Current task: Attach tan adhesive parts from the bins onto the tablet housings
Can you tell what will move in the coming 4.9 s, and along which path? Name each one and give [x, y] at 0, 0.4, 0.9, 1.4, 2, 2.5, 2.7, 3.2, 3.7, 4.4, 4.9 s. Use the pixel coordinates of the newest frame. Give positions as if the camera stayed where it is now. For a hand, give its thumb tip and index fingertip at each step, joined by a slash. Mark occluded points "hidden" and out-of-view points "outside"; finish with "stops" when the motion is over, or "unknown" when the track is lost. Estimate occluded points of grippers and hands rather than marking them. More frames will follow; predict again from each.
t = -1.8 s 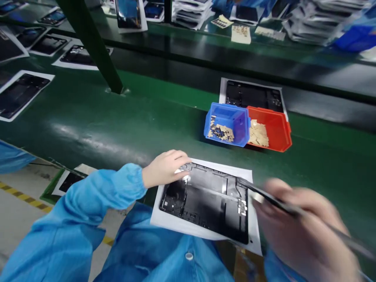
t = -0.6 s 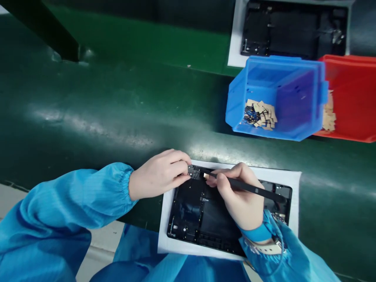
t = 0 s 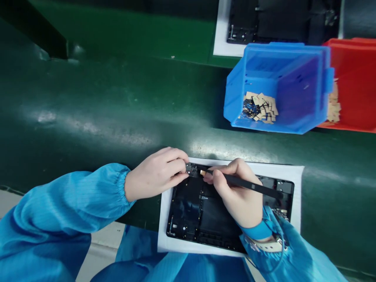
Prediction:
black tweezers: [244, 183] [242, 183] [240, 186] [240, 186] [253, 182] [288, 221] [199, 211] [220, 184] [270, 199] [345, 221] hidden
black tablet housing on white sheet: [226, 210] [226, 210] [226, 210] [226, 210] [226, 210] [226, 210] [226, 210] [226, 210] [226, 210] [245, 218] hidden
left hand: [186, 172]/[181, 174] [187, 171]/[187, 171] [186, 177]/[194, 165] [185, 175]/[193, 164] [184, 175]/[194, 167] [187, 178]/[207, 169] [181, 176]/[192, 167] [186, 187]/[193, 170] [184, 182]/[195, 170] [199, 174]/[203, 179] [175, 11]/outside
right hand: [212, 169]/[219, 178] [210, 169]/[217, 177] [211, 172]/[215, 177] [212, 172]/[216, 177] [219, 167]/[227, 176] [256, 186]/[248, 185] [199, 193]/[206, 195] [216, 170]/[215, 173] [205, 200]/[202, 194] [320, 218]/[340, 191] unknown

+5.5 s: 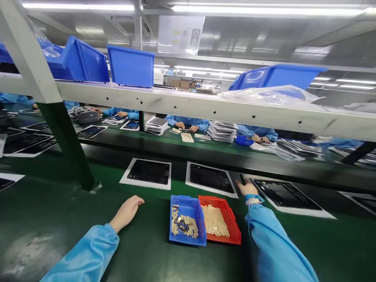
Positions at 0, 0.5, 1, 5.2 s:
black tweezers: [243, 180] [227, 187] [196, 201] hidden
left hand: [137, 203]/[144, 205] [140, 204]/[141, 203] [149, 248]/[155, 248] outside
right hand: [237, 177]/[239, 178] outside/[344, 235] [183, 197]/[179, 201] unknown

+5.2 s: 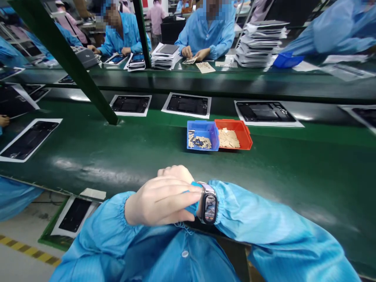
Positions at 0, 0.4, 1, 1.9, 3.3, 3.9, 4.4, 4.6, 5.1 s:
black tweezers: hidden hidden [168, 151] [157, 170] [208, 130] [218, 126] [244, 122] [237, 122] [229, 126]
small adhesive flex part with tan tab: hidden hidden hidden hidden [203, 126] [204, 128] [204, 128] [209, 130] [213, 129]
left hand: [193, 215]/[198, 198] [185, 191]/[189, 179] [183, 181]/[181, 168] [207, 195]/[205, 180] [201, 131]/[205, 127] [203, 130]/[203, 130] [203, 128]/[203, 125] [206, 129]/[205, 128] [210, 129]/[212, 129]

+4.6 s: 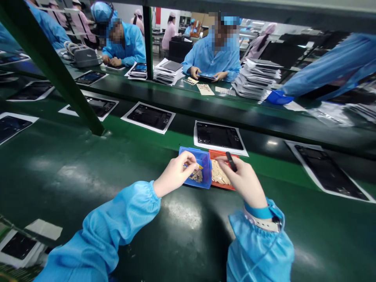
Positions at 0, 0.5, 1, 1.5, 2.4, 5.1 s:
black tweezers: [231, 161] [223, 169] [295, 179] [303, 200] [253, 211] outside
black tablet housing on white sheet: [328, 171] [328, 171] [328, 171] [328, 171] [328, 171] [253, 222]
small adhesive flex part with tan tab: [199, 167] [204, 169] [247, 169] [256, 208] hidden hidden
left hand: [197, 164]/[195, 163] [201, 169]/[203, 168] [210, 155]/[211, 159] [251, 174]/[247, 182] [185, 174]/[184, 184] [136, 223]/[167, 216]
right hand: [219, 161]/[217, 162] [205, 170]/[203, 172] [254, 171]/[260, 159] [263, 199]/[274, 158] [228, 198]/[226, 185] outside

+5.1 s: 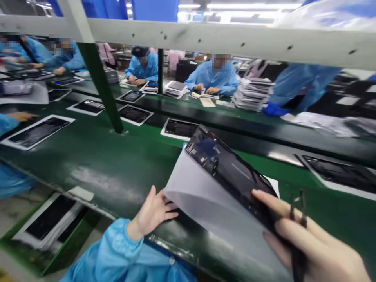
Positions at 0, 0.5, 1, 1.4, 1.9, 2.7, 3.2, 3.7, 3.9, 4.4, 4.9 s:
black tweezers: [298, 231] [199, 241] [197, 199] [175, 184] [171, 189] [170, 188] [170, 189] [170, 190] [170, 191] [174, 189] [173, 190]
black tablet housing on white sheet: [232, 180] [173, 218] stops
small adhesive flex part with tan tab: hidden hidden hidden [162, 186] [156, 190] stops
left hand: [152, 185]/[174, 188] [135, 214]/[140, 194] [153, 193]/[152, 193] [153, 192]/[151, 195] [145, 189]/[146, 192] [146, 189]/[146, 191] [145, 189]/[146, 191] [146, 191]/[151, 189] stops
right hand: [266, 231]/[267, 232] [192, 242]/[184, 233] [198, 198]/[190, 197] [172, 178]/[167, 184] [161, 186]/[163, 190] [159, 186]/[162, 190] [159, 187]/[161, 191] [158, 188]/[161, 192] [158, 188]/[161, 191] [161, 187]/[164, 191] [162, 187]/[164, 192]

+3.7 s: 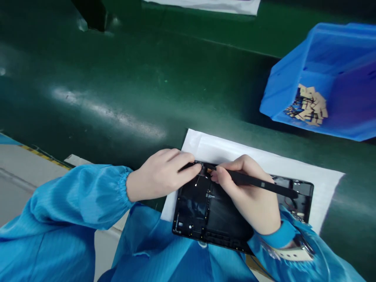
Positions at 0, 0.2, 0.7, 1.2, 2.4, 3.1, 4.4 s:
black tweezers: [254, 182] [253, 184] [270, 186] [264, 183] [206, 210] hidden hidden
left hand: [190, 170]/[198, 165] [189, 171]/[200, 163] [189, 169]/[199, 164] [189, 172]/[201, 165] [187, 186]/[197, 167] [198, 200]/[200, 165] [195, 184]/[204, 166]
right hand: [215, 168]/[223, 175] [217, 168]/[223, 176] [225, 168]/[231, 177] [225, 167]/[231, 176] [205, 187]/[206, 183] [205, 189]/[201, 185] unknown

